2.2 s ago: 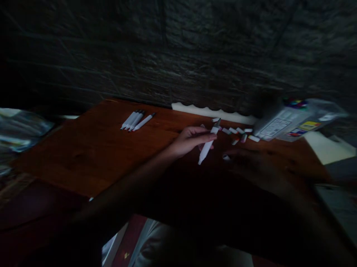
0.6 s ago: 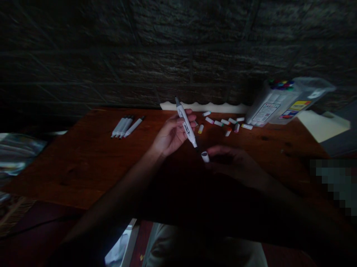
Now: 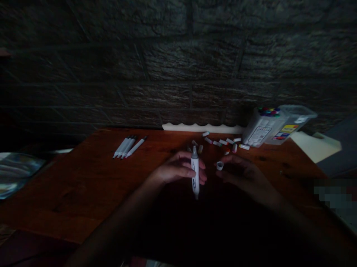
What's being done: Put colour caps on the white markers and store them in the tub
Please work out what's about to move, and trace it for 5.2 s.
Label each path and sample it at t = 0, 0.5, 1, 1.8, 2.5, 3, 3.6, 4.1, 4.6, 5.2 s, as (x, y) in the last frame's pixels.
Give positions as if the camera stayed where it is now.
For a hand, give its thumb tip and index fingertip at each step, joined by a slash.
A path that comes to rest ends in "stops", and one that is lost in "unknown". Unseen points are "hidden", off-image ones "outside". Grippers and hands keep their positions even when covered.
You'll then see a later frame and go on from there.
white dual-tip marker: (195, 172) (195, 174) (172, 146) (177, 140) (181, 141) (198, 149) (227, 145) (239, 138) stops
white dual-tip marker: (194, 161) (194, 161) (194, 161) (194, 161) (194, 161) (194, 161) (195, 162) (198, 153) (194, 157) (188, 156)
white marker cap with dark end: (219, 165) (216, 168) (210, 172) (210, 172) (216, 168) stops
left hand: (193, 176)/(201, 169) (195, 178)/(202, 168) (173, 141)/(173, 136) (175, 135)/(175, 128) (180, 137)/(178, 130) (198, 151)/(197, 143) (193, 165)/(203, 160) (193, 164)/(198, 156) (194, 161)/(199, 148) (189, 161)/(197, 146)
right hand: (218, 175)/(218, 166) (215, 176)/(215, 168) (214, 180)/(210, 171) (215, 178)/(210, 176) (219, 171)/(217, 170) (223, 166)/(225, 164) (231, 157)/(233, 154) (239, 147)/(236, 141) (241, 148)/(236, 144) (241, 148)/(239, 145)

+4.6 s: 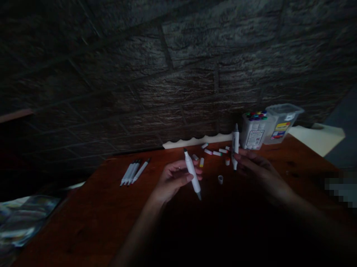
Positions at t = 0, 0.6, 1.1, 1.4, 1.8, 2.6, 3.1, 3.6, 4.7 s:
white dual-tip marker: (235, 147) (235, 148) (236, 148) (236, 147) (236, 147) (236, 150) (237, 150) (241, 148) (241, 154)
white dual-tip marker: (192, 174) (186, 175) (187, 174) (185, 175) (181, 163) (175, 167) (183, 165) (189, 165) (189, 165)
white marker cap with dark end: (220, 179) (220, 179) (220, 179) (220, 179) (220, 179) (220, 179) (220, 179) (221, 178) (212, 173)
left hand: (193, 178)/(196, 164) (188, 179)/(194, 163) (187, 176)/(192, 163) (185, 175)/(191, 163) (178, 158)/(181, 149) (173, 158)/(178, 146) (189, 164)/(185, 159) (224, 181)/(218, 166) (215, 180)/(216, 174)

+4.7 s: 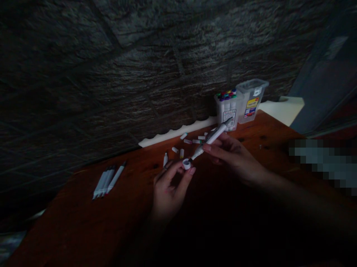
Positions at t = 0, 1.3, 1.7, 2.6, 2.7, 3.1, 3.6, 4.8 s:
white dual-tip marker: (211, 139) (213, 139) (218, 141) (232, 126) (228, 135) (220, 151) (235, 127) (231, 142)
right hand: (205, 149)/(206, 143) (207, 147)/(208, 140) (205, 149)/(207, 145) (220, 130)/(219, 136) (212, 140)/(212, 141) (204, 163)/(201, 157) (220, 132)/(221, 136) (211, 150)/(210, 153)

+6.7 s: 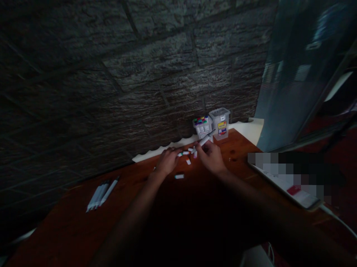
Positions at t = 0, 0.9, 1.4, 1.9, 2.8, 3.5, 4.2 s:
white dual-tip marker: (204, 140) (191, 158) (180, 158) (160, 153) (177, 162) (178, 165) (185, 162)
white marker cap with green end: (180, 154) (170, 169) (174, 170) (162, 165) (167, 170) (165, 171) (178, 175)
white marker cap with green end: (193, 151) (193, 151) (193, 151) (195, 150) (202, 147) (195, 156) (197, 144)
left hand: (180, 157)/(185, 152) (173, 173)/(171, 167) (178, 175)/(177, 169) (166, 167)/(165, 162) (170, 171)/(171, 165) (169, 171)/(172, 167) (184, 176)/(183, 173)
right hand: (195, 144)/(198, 151) (182, 161)/(191, 166) (179, 171)/(181, 164) (187, 151)/(188, 151) (195, 148)/(195, 146) (190, 157)/(193, 159) (188, 150)/(183, 157)

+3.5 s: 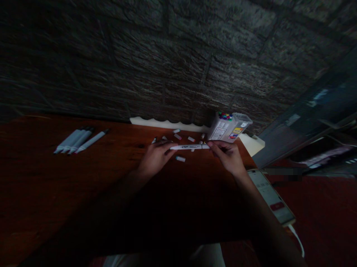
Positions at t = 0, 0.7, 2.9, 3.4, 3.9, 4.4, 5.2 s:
white dual-tip marker: (190, 147) (200, 148) (231, 142) (267, 111) (250, 111) (237, 111) hidden
white dual-tip marker: (153, 142) (153, 142) (153, 142) (153, 142) (153, 142) (152, 147) (150, 152)
white marker cap with green end: (174, 148) (188, 157) (212, 145) hidden hidden hidden hidden
white marker cap with green end: (206, 146) (215, 135) (255, 137) (293, 106) (264, 104) (243, 102) hidden
left hand: (177, 149)/(181, 146) (192, 160)/(191, 156) (177, 148)/(179, 146) (176, 147)/(179, 146) (174, 146)/(177, 144) (171, 142)/(173, 141) (157, 146)/(151, 150)
right hand: (210, 145)/(208, 148) (216, 139)/(199, 142) (225, 133)/(222, 140) (256, 110)/(252, 117) unknown

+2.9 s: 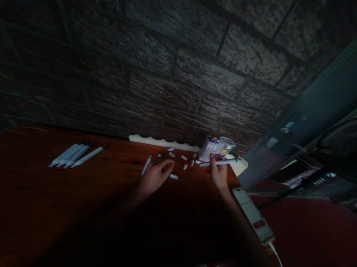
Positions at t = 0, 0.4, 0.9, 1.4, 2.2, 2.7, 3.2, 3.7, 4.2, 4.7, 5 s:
white dual-tip marker: (219, 162) (245, 138) (233, 137) (223, 136) hidden hidden hidden hidden hidden hidden hidden
white dual-tip marker: (146, 166) (146, 166) (146, 166) (146, 167) (147, 170) (157, 152) (156, 152) (165, 159) (164, 163) (163, 167) (163, 166)
white marker cap with green end: (234, 160) (257, 138) (240, 134) (225, 131) hidden hidden hidden hidden hidden hidden hidden
left hand: (173, 166)/(175, 165) (172, 165)/(175, 164) (171, 164)/(173, 162) (168, 161)/(170, 160) (154, 163)/(148, 167) (155, 152)/(156, 150) (154, 149)/(151, 148) (161, 162)/(156, 159) (161, 171)/(162, 166) stops
right hand: (213, 155)/(211, 160) (236, 137)/(235, 142) unknown

